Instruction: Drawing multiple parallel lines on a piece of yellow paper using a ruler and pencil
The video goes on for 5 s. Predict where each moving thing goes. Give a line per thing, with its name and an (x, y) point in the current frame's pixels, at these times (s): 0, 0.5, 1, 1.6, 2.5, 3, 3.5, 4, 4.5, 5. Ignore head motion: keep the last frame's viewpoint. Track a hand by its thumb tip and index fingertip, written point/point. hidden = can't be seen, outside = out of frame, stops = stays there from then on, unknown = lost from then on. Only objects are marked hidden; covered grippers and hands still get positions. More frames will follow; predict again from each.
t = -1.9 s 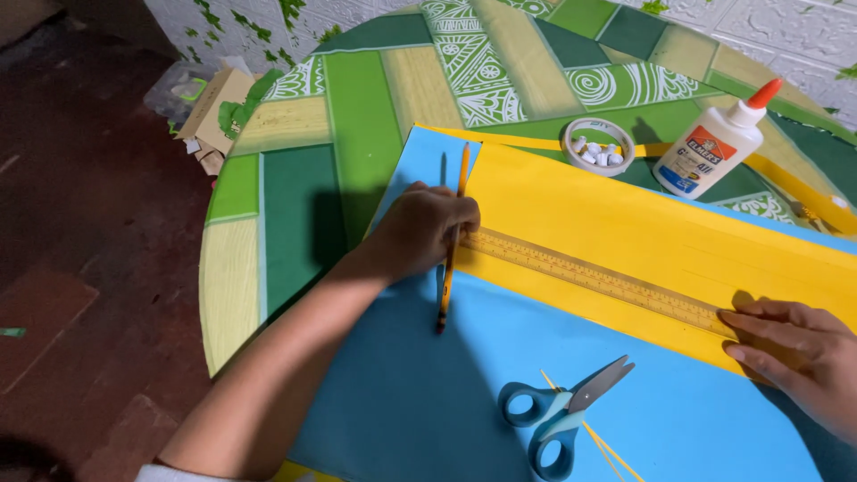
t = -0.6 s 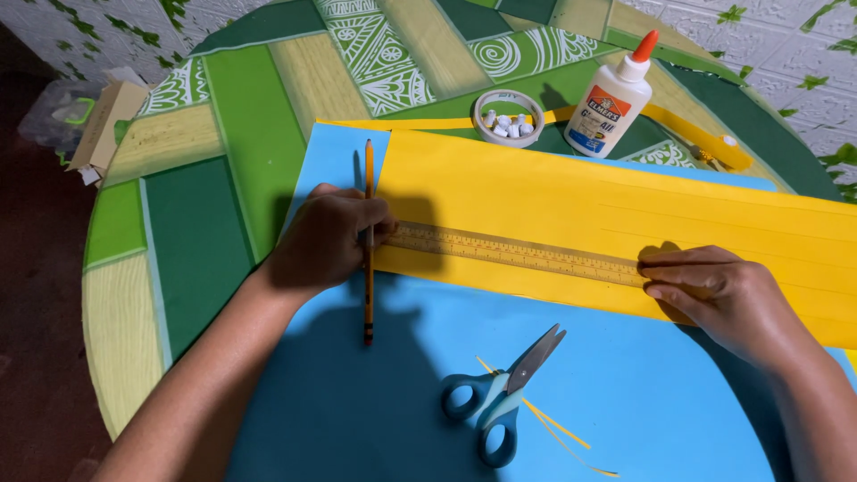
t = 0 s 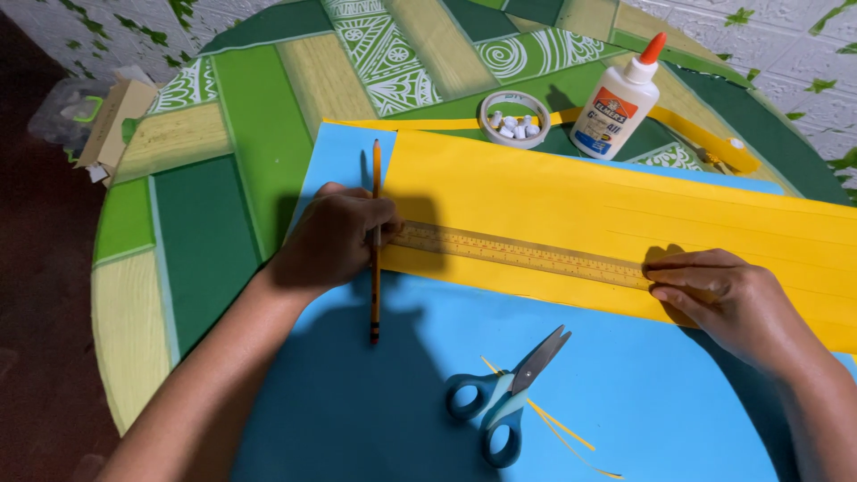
yellow pencil: (376, 241) (383, 242) (386, 243) (379, 251) (419, 187) (586, 197) (624, 217) (628, 218) (559, 195) (493, 173)
clear plastic ruler: (524, 254) (519, 253) (523, 253) (528, 255) (525, 256) (489, 252) (500, 254) (498, 252) (526, 259) (532, 260)
left hand: (373, 236)/(387, 235) (387, 236)/(392, 232) (387, 237)/(393, 234) (380, 248)/(389, 239) (491, 170)/(491, 168) (631, 201)/(621, 233) (657, 242)/(654, 248) (646, 246)/(646, 250) (571, 225)/(566, 224) (535, 212)/(536, 213)
right hand: (659, 299)/(647, 278) (660, 300)/(636, 272) (650, 298)/(636, 276) (551, 342)/(567, 260) (509, 366)/(568, 266) (509, 368)/(570, 266) (509, 366)/(574, 275) (513, 365)/(571, 270) (516, 368)/(567, 269) (520, 370)/(565, 268)

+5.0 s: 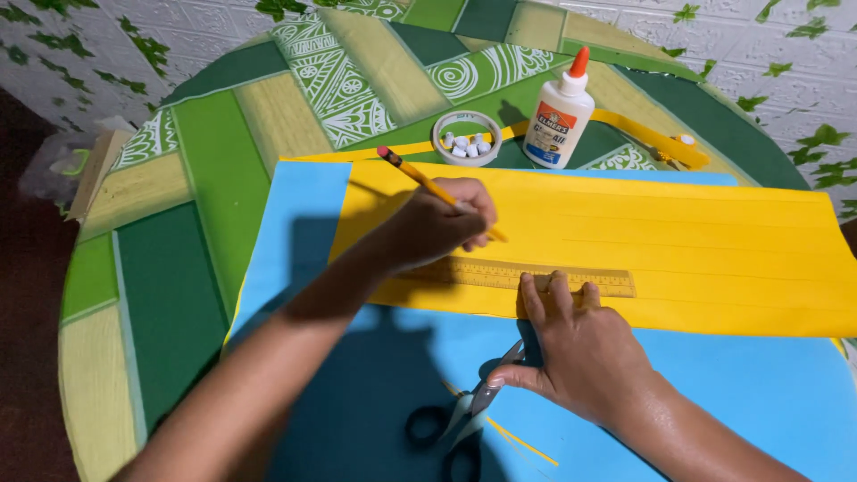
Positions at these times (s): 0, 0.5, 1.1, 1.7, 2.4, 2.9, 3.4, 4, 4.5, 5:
yellow pencil: (441, 194) (571, 205) (592, 210) (496, 202) (364, 199) (320, 192) (314, 186) (275, 236) (328, 271) (343, 270)
clear plastic ruler: (493, 274) (466, 271) (465, 271) (489, 276) (503, 276) (496, 274) (499, 274) (496, 273) (491, 259) (500, 251)
left hand: (486, 228)/(487, 229) (597, 250)/(596, 246) (605, 253)/(605, 250) (512, 249)/(508, 241) (395, 242)/(385, 235) (356, 235)/(348, 230) (348, 229)/(335, 224) (338, 204)/(343, 210) (372, 263)/(361, 237) (379, 249)/(362, 236)
right hand: (489, 386)/(526, 279) (481, 390)/(531, 274) (483, 392)/(530, 275) (487, 391)/(529, 281) (496, 391)/(530, 281) (507, 381)/(536, 280) (511, 380)/(537, 279) (516, 377)/(536, 288) (511, 361)/(540, 272) (538, 311)/(541, 262)

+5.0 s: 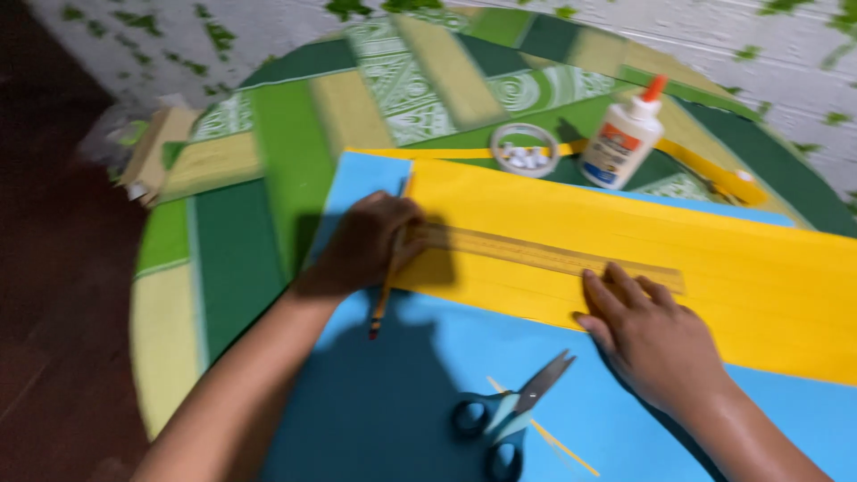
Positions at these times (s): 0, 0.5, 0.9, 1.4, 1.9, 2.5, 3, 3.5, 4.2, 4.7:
yellow pencil: (394, 258) (400, 245) (401, 239) (402, 240) (402, 242) (403, 242) (406, 250) (409, 252) (407, 257) (408, 267)
left hand: (430, 243)/(416, 228) (410, 236)/(417, 219) (410, 232)/(415, 216) (405, 228)/(416, 217) (404, 229)/(417, 217) (405, 230)/(419, 219) (408, 228)/(419, 230) (405, 238)/(415, 234) (413, 236)/(425, 228) (421, 240)/(424, 237)
right hand: (580, 322)/(586, 275) (595, 318)/(593, 273) (594, 318)/(593, 269) (594, 318)/(593, 269) (596, 318)/(592, 268) (596, 317)/(593, 269) (600, 317)/(594, 269) (597, 318)/(592, 269) (594, 321)/(589, 271) (584, 316)/(584, 270)

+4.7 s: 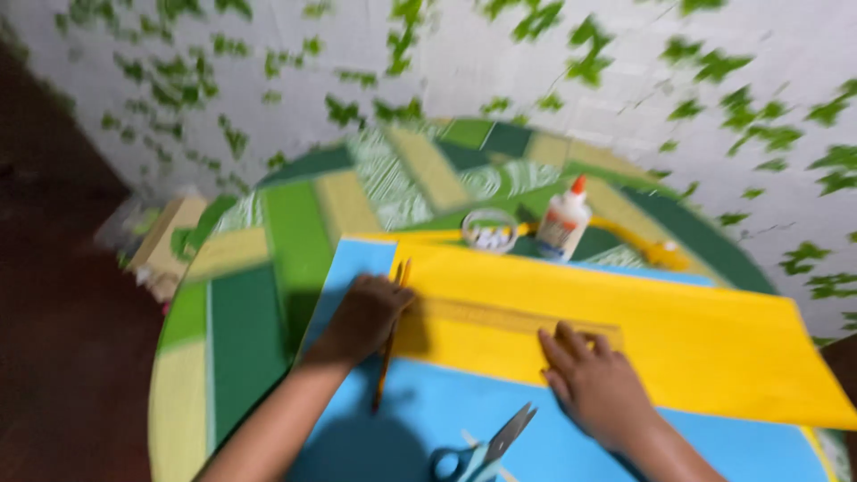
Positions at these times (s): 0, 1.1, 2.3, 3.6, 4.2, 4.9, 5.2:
yellow pencil: (391, 335) (413, 345) (414, 344) (414, 348) stops
left hand: (402, 310)/(404, 308) (411, 323)/(410, 304) (413, 321)/(415, 308) (408, 321)/(412, 306) (413, 326)/(421, 313) stops

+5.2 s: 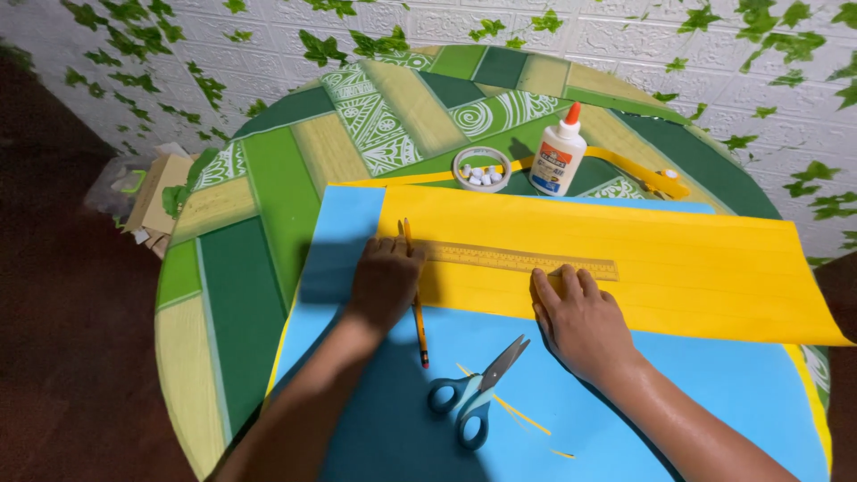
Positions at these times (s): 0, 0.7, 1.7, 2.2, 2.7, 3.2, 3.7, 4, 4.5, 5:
yellow pencil: (415, 293) (413, 295) (414, 294) (416, 293) (419, 293) (357, 271) (354, 266) (367, 245) (563, 200) (590, 204)
clear plastic ruler: (514, 260) (509, 258) (509, 259) (511, 259) (512, 259) (505, 260) (498, 261) (504, 262) (486, 259) (486, 257)
left hand: (410, 268)/(417, 255) (405, 266)/(412, 256) (407, 265)/(413, 255) (410, 264)/(417, 256) (416, 263)/(419, 255) (378, 248)/(396, 241) (376, 239)/(389, 231) (410, 214)/(413, 223) (593, 230)/(586, 230) (611, 238)/(607, 240)
right hand: (543, 309)/(537, 274) (541, 306)/(536, 273) (542, 308)/(536, 273) (519, 301)/(523, 266) (472, 295)/(493, 268) (471, 287)/(472, 254) (473, 290)/(466, 254) (460, 302)/(471, 256) (467, 305)/(508, 282) (503, 307)/(525, 277)

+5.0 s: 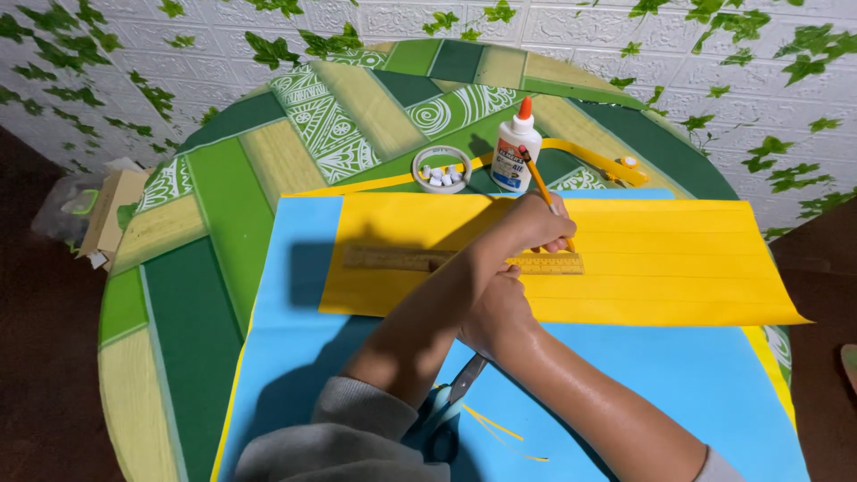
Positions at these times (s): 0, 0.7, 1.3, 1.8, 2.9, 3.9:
yellow pencil: (548, 198) (567, 199) (537, 187) (462, 183) (352, 180) (378, 296)
clear plastic ruler: (449, 260) (451, 262) (480, 261) (465, 264) (463, 266) (474, 263)
left hand: (571, 231)/(567, 233) (575, 237)/(573, 233) (537, 236)/(529, 227) (470, 231)/(466, 236) (355, 229)/(353, 231) (390, 265)/(382, 263)
right hand: (469, 309)/(489, 277) (466, 310)/(486, 283) (447, 311)/(477, 300) (426, 308)/(440, 266) (424, 314)/(432, 268) (439, 311)/(465, 273)

